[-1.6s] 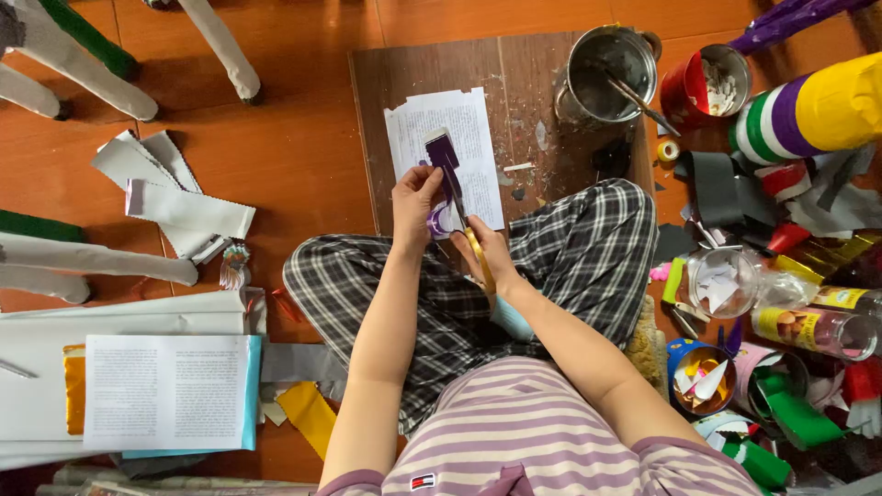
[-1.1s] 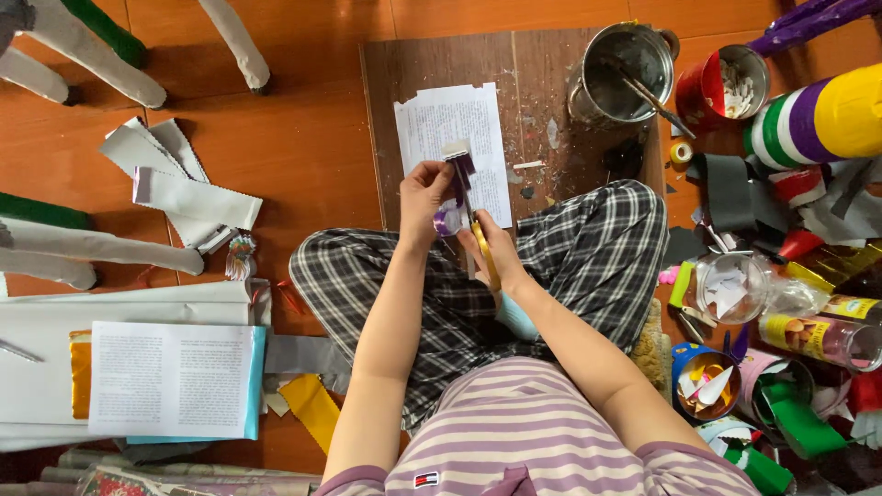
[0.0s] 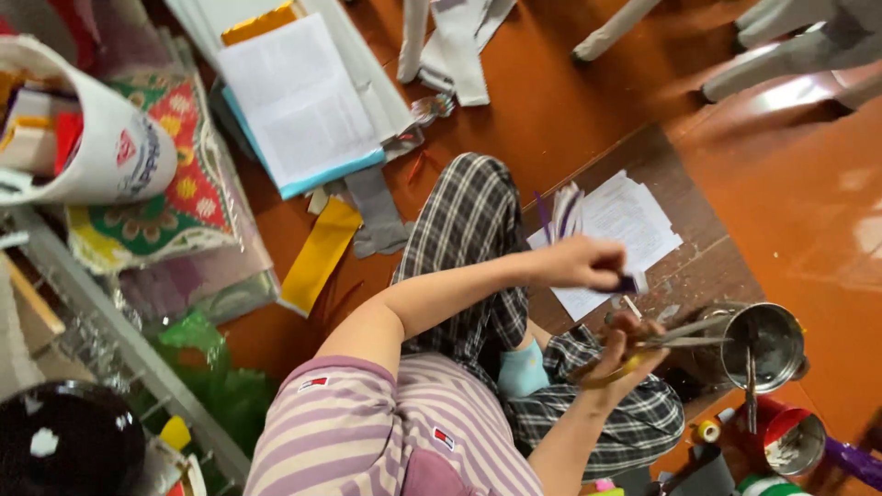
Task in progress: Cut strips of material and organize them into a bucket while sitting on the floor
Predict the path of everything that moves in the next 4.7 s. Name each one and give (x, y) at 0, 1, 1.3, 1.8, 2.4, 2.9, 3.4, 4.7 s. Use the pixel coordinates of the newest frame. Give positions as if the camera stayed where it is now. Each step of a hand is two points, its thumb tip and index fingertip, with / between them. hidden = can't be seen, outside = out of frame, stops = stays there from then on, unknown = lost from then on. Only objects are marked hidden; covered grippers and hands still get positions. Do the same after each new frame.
gold-handled scissors: (645, 350) (713, 244) (609, 243) (595, 265) (594, 275) (623, 287) (653, 264) (653, 264)
narrow purple and white strip bundle: (586, 248) (639, 242) (530, 136) (479, 133) (467, 139) stops
white plastic bucket: (76, 127) (76, 127) (76, 127) (76, 127) (76, 127) (154, 103) (596, 281) (586, 300)
left hand: (617, 285)/(622, 272) (556, 232)/(585, 224) (502, 150)/(513, 135) (463, 146)/(448, 137) (24, 190)/(43, 193) (150, 185)/(109, 149) (564, 245)/(595, 226) (564, 264)/(581, 243)
right hand: (625, 326)/(655, 324) (697, 232)/(724, 233) (588, 248)/(620, 243) (591, 282)/(620, 276) (596, 275)/(599, 272) (579, 280)/(583, 274) (593, 362)/(594, 354) (588, 301)/(598, 299)

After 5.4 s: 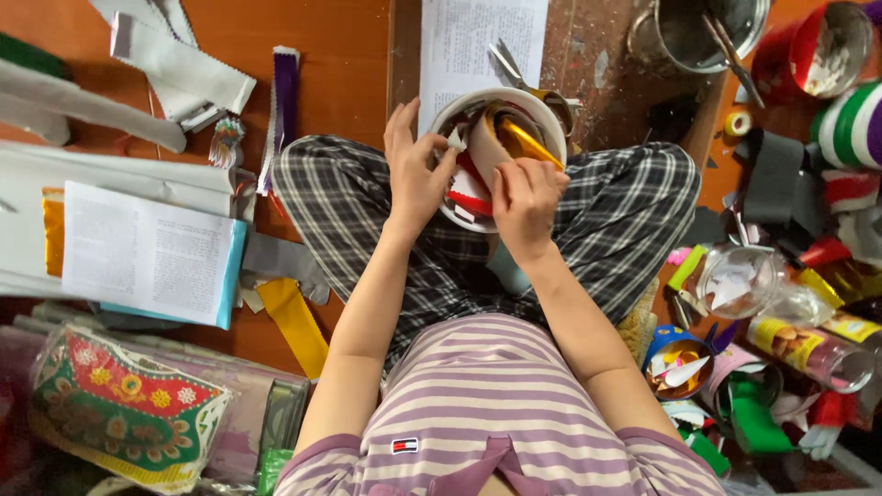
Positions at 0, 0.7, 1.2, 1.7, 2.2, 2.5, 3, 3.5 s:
stack of wide white, gold and purple strips: (507, 141) (506, 158) (530, 166) (505, 153) (439, 185) (442, 205) stops
long pale green fringed strip: hidden (434, 140) (409, 159) (279, 167) (328, 223) (423, 258) (384, 175) (352, 182)
left hand: (452, 149)/(444, 146) (426, 155)/(422, 149) (381, 165)/(377, 163) (248, 213)/(244, 206) (368, 256)/(377, 249) (407, 293)/(360, 257) (304, 350)/(300, 335) (367, 355)/(369, 358)
right hand: (496, 168)/(500, 168) (520, 167)/(529, 165) (540, 169)/(558, 167) (507, 164)/(503, 162) (410, 250)/(412, 216) (430, 256)/(421, 253) (443, 141)/(441, 143) (394, 161)/(405, 148)

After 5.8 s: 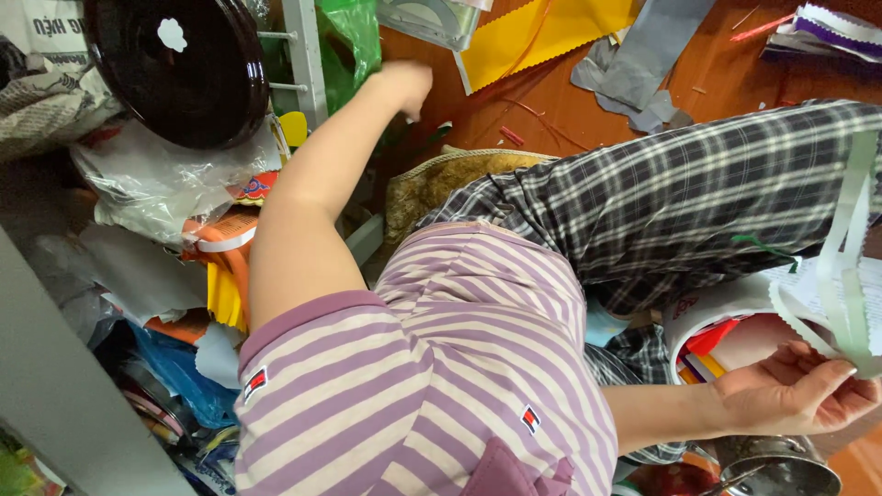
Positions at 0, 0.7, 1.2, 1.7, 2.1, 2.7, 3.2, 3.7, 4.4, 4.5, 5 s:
long pale green fringed strip: (843, 262) (846, 271) (853, 274) (863, 293) outside outside outside outside outside stops
small green and white scrap: (420, 138) (482, 67) (459, 78) (531, 26) hidden hidden hidden hidden hidden hidden hidden
left hand: (409, 104)/(411, 94) (504, 25)/(497, 40) (457, 84)/(470, 71) (524, 51)/(533, 49) (567, 125)/(579, 104) (663, 406)/(716, 414) (665, 366)/(660, 357) (775, 338)/(790, 346) (757, 359)/(771, 369) (740, 357)/(753, 366) (795, 386)/(808, 399)
right hand: (849, 362)/(848, 365) (850, 367)/(859, 366) (845, 371)/(845, 374) (836, 374)/(842, 380) (743, 328)/(758, 347) (730, 458)/(737, 465) (820, 434)/(827, 435) (776, 390)/(795, 384) (765, 418)/(770, 416) (765, 422)/(779, 426) (746, 410)/(758, 402)

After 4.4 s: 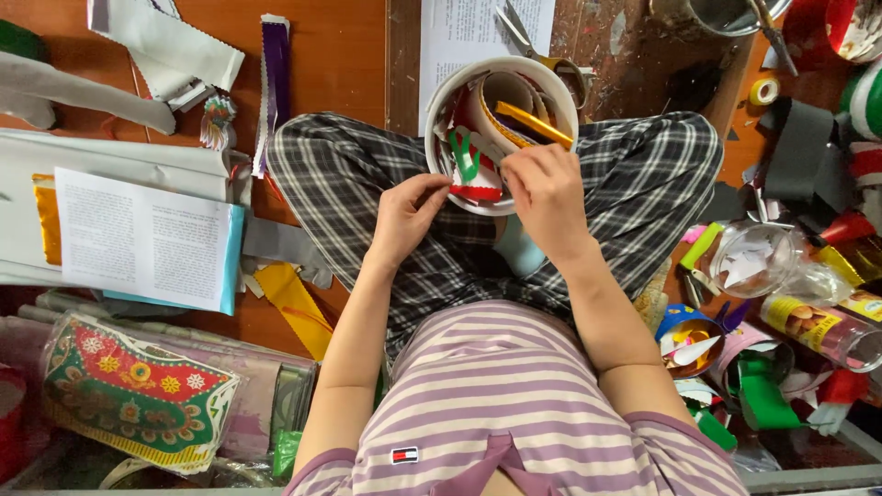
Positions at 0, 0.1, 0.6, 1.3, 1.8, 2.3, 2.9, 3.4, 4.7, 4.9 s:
white plastic bucket: (500, 135) (500, 135) (500, 135) (496, 133) (492, 132) (483, 126) (447, 91) stops
stack of wide white, gold and purple strips: (513, 113) (513, 113) (513, 113) (498, 104) (485, 115) (636, 152) (464, 195) (361, 225) (414, 270) (406, 253)
white zigzag-edged strip: hidden hidden hidden hidden hidden hidden hidden (305, 161) (428, 156) (505, 11)
left hand: (447, 190)/(453, 178) (453, 199)/(457, 188) (445, 180)/(449, 173) (456, 145)/(464, 116) (440, 134)/(442, 105) (415, 142)/(421, 98) (459, 241)/(452, 212) (340, 249)/(344, 249) (407, 261)/(408, 233) (386, 255)/(413, 234)
right hand: (508, 165)/(503, 164) (516, 159)/(513, 151) (523, 160)/(508, 156) (480, 136)/(487, 119) (494, 127)/(504, 121) (695, 184)/(695, 178) (468, 273)/(445, 263) (425, 323)/(401, 320) (447, 126)/(441, 130) outside

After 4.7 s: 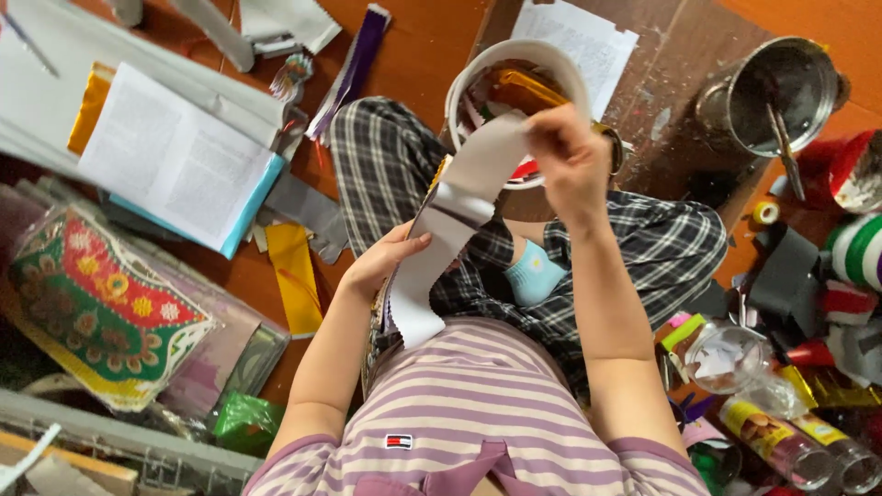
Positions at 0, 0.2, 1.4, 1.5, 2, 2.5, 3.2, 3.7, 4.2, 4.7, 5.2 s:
stack of wide white, gold and purple strips: (430, 262) (432, 242) (444, 233) (447, 227) (433, 257) (477, 151) (521, 86) (430, 193) (379, 223) (305, 202) (317, 184)
white zigzag-edged strip: (485, 158) (591, 61) (624, 53) stops
left hand: (443, 240)/(447, 219) (428, 228)/(452, 221) (412, 223)/(419, 215) (419, 216)/(428, 213) (438, 251)/(420, 211) (431, 180)/(401, 132) (410, 158)/(418, 144) (372, 171)/(393, 134) (374, 199)/(369, 182) (299, 188)/(299, 181) (309, 197)/(282, 177)
right hand: (529, 126)/(525, 127) (669, 49)/(673, 55) (451, 233)/(459, 223) (451, 232)/(454, 220) (441, 234)/(420, 239) (497, 172)/(496, 128) (558, 104)/(547, 56) (445, 206)/(444, 164) (419, 223)/(400, 212) (485, 185)/(467, 172) (494, 145)/(485, 131)

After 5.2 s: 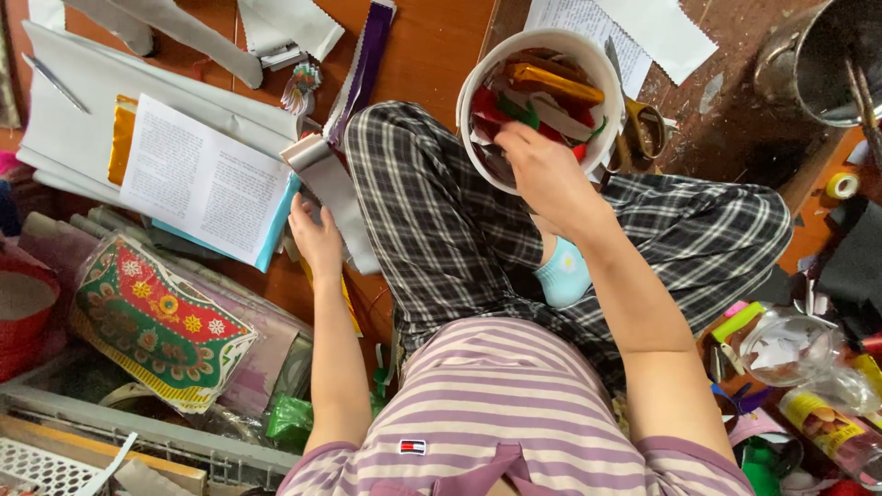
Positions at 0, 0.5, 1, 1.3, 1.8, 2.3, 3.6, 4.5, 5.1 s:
white plastic bucket: (540, 110) (540, 110) (534, 115) (529, 119) (533, 126) (537, 126) (545, 124) (543, 119) (554, 129)
folded grey-white and dark blue strips: hidden hidden hidden hidden hidden (521, 101) (530, 99) (528, 106) (513, 155)
left hand: (327, 213)/(299, 196) (488, 178)/(490, 146) (477, 164)/(479, 159) (470, 166)/(475, 164) (473, 170)/(477, 167) (475, 170)/(480, 169) (481, 170)/(484, 167) (483, 163)/(486, 158) (520, 212)/(491, 151)
right hand: (507, 155)/(497, 141) (510, 136)/(513, 132) (497, 140)/(509, 124) (503, 134)/(498, 118) (531, 107)/(498, 100) (538, 116)/(537, 119) (554, 143)/(543, 128) (558, 99)/(555, 102) (536, 190)/(543, 193)

